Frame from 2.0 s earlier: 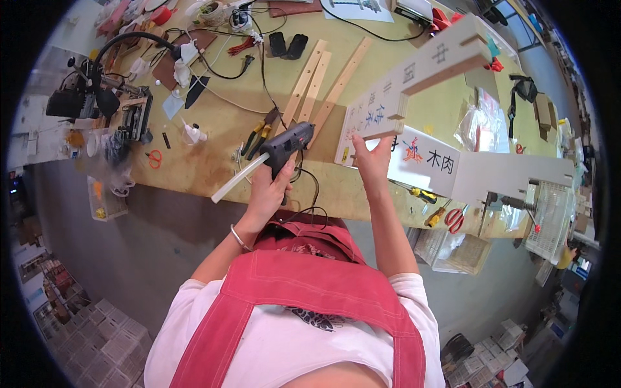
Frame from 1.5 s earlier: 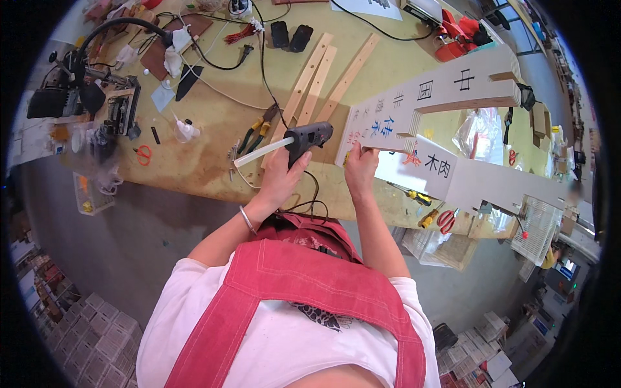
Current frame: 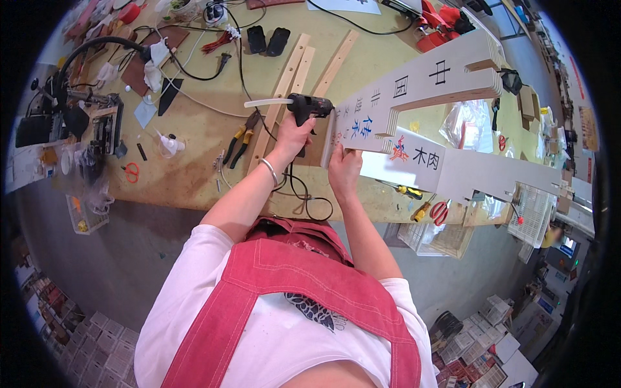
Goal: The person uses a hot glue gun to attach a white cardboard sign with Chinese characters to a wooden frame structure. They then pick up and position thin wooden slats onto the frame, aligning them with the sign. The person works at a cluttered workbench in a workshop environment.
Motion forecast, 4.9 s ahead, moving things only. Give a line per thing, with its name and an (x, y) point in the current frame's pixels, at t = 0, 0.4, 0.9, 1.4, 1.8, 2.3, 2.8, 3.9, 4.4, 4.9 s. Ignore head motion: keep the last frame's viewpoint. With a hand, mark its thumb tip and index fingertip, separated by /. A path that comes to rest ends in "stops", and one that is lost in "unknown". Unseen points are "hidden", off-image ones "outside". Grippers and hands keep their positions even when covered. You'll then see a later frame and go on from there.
black hot glue gun: (308, 107) (307, 109) (307, 108) (306, 109) (306, 106) (305, 111) (304, 118) stops
left hand: (315, 119)/(309, 119) (313, 121)/(310, 122) (312, 120)/(309, 122) (311, 121)/(308, 125) (311, 119)/(309, 121) (309, 123)/(308, 127) stops

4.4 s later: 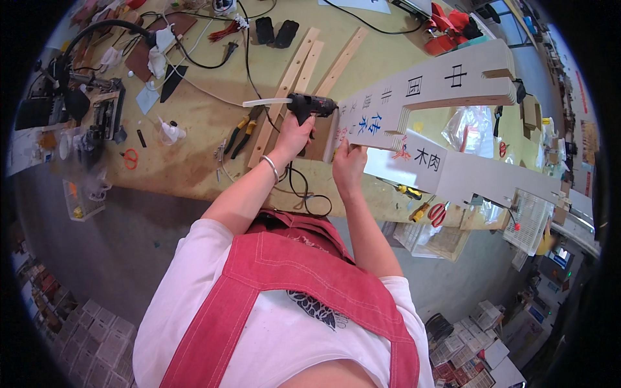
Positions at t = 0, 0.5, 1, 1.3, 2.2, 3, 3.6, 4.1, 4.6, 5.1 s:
black hot glue gun: (310, 106) (309, 110) (306, 116) (305, 119) (307, 114) (304, 123) (305, 119) (303, 126) (301, 130) (299, 136)
left hand: (313, 118)/(312, 121) (313, 121)/(310, 123) (309, 128)/(306, 129) (308, 131)/(305, 132) (310, 125)/(309, 128) (305, 134)/(304, 136) (307, 129)/(307, 133) (304, 136)/(302, 139) (302, 142)/(301, 146) (300, 148)/(299, 151)

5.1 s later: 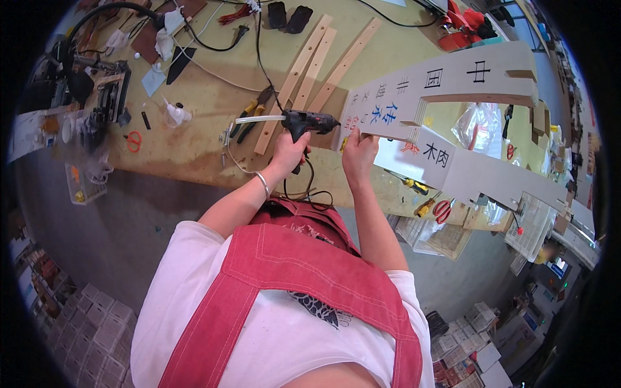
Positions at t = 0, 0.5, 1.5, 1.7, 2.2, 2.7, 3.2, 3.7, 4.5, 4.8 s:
black hot glue gun: (308, 123) (306, 128) (306, 127) (305, 129) (306, 125) (306, 126) (304, 131) (301, 138) (298, 145) (299, 147)
left hand: (309, 135)/(307, 138) (307, 140)/(305, 144) (308, 139)/(305, 141) (307, 141)/(304, 143) (309, 136)/(307, 138) (308, 139)/(304, 137) (305, 144)/(301, 142) (302, 149)/(298, 148) (300, 157)/(296, 157) (298, 159)/(294, 160)

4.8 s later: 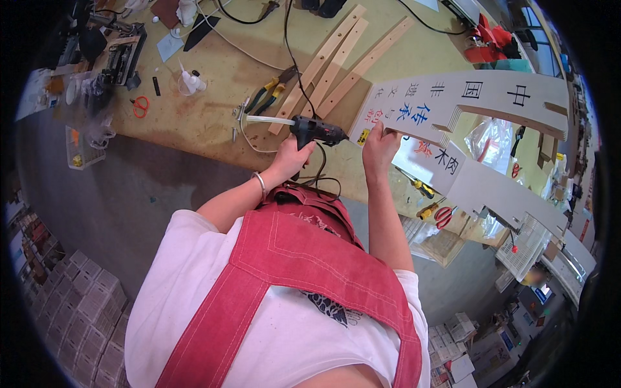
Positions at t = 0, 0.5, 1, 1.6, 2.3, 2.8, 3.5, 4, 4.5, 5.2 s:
black hot glue gun: (315, 132) (308, 139) (221, 120) (214, 108) stops
wooden slat with holes: (357, 73) (357, 73) (357, 73) (357, 73) (357, 73) (357, 73) (379, 63) (371, 47) outside (583, 246)
left hand: (313, 144)/(308, 145) (304, 151)/(303, 152) (230, 136)/(233, 128) (216, 119)/(224, 125) (259, 104)/(259, 104) (368, 106)/(369, 95) (334, 100)/(331, 92) (337, 86)/(333, 87) (242, 74)/(243, 58) unknown
right hand: (379, 122)/(387, 115) (379, 122)/(388, 115) (379, 122)/(389, 115) (380, 123)/(389, 114) (377, 123)/(387, 115) (367, 128)/(385, 122) (362, 192)/(376, 185) (376, 207)/(385, 201) (427, 210)/(444, 198) (577, 226)/(590, 239)

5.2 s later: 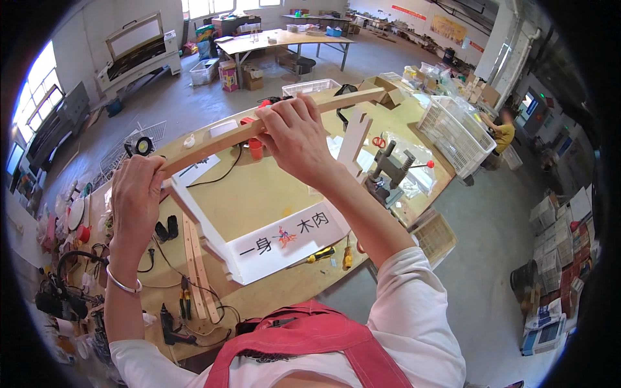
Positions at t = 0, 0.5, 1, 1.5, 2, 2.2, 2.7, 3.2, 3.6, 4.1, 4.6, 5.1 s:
wooden slat with holes: (267, 124) (289, 127) (284, 129) (275, 134) (258, 136) (261, 138) (266, 143) (261, 138) (272, 138) stops
wooden slat with holes: (202, 276) (202, 276) (202, 276) (202, 276) (202, 276) (202, 276) (202, 276) (202, 276) (202, 276) (199, 261) (186, 250) (239, 255)
left hand: (163, 172)/(160, 165) (194, 151)/(194, 147) (190, 157)/(190, 153) (181, 153)/(182, 142) (171, 184)/(159, 167) (179, 188)/(159, 160) (181, 195)/(163, 165) (163, 229)/(143, 219) (211, 306)/(209, 307) (218, 290)/(210, 293) (207, 294)/(202, 287) (198, 307)/(184, 298)
right hand: (262, 134)/(262, 113) (281, 137)/(280, 117) (276, 139)/(275, 120) (278, 137)/(277, 124) (280, 138)/(276, 122) (280, 140)/(276, 124) (281, 146)/(276, 130) (283, 145)/(275, 123) (304, 215)/(303, 191) (304, 274)/(302, 253) (239, 296)/(230, 279) (242, 259)/(237, 249)

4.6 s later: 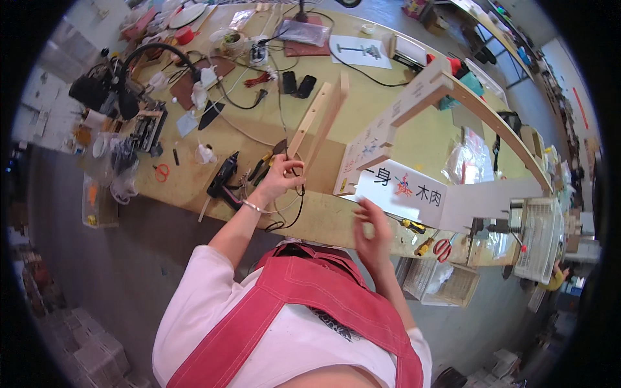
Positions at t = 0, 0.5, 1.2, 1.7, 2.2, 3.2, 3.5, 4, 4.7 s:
wooden slat with holes: (325, 126) (430, 207) (500, 228) (499, 201) (501, 202) (501, 200) (499, 199) stops
left hand: (304, 180)/(303, 168) (278, 183)/(269, 163) (396, 173)/(410, 151) (427, 166)/(437, 157) (424, 167)/(434, 159) (428, 164)/(436, 156) (427, 163)/(433, 155) (409, 156)/(417, 142) (380, 134)/(374, 132)
right hand: (356, 221)/(365, 200) (413, 204)/(413, 189) (480, 221)/(479, 210) (488, 187)/(478, 183) (483, 187)/(478, 187) (483, 186)/(477, 185) (483, 185)/(476, 185) (504, 198)/(494, 197) (502, 198)/(492, 192)

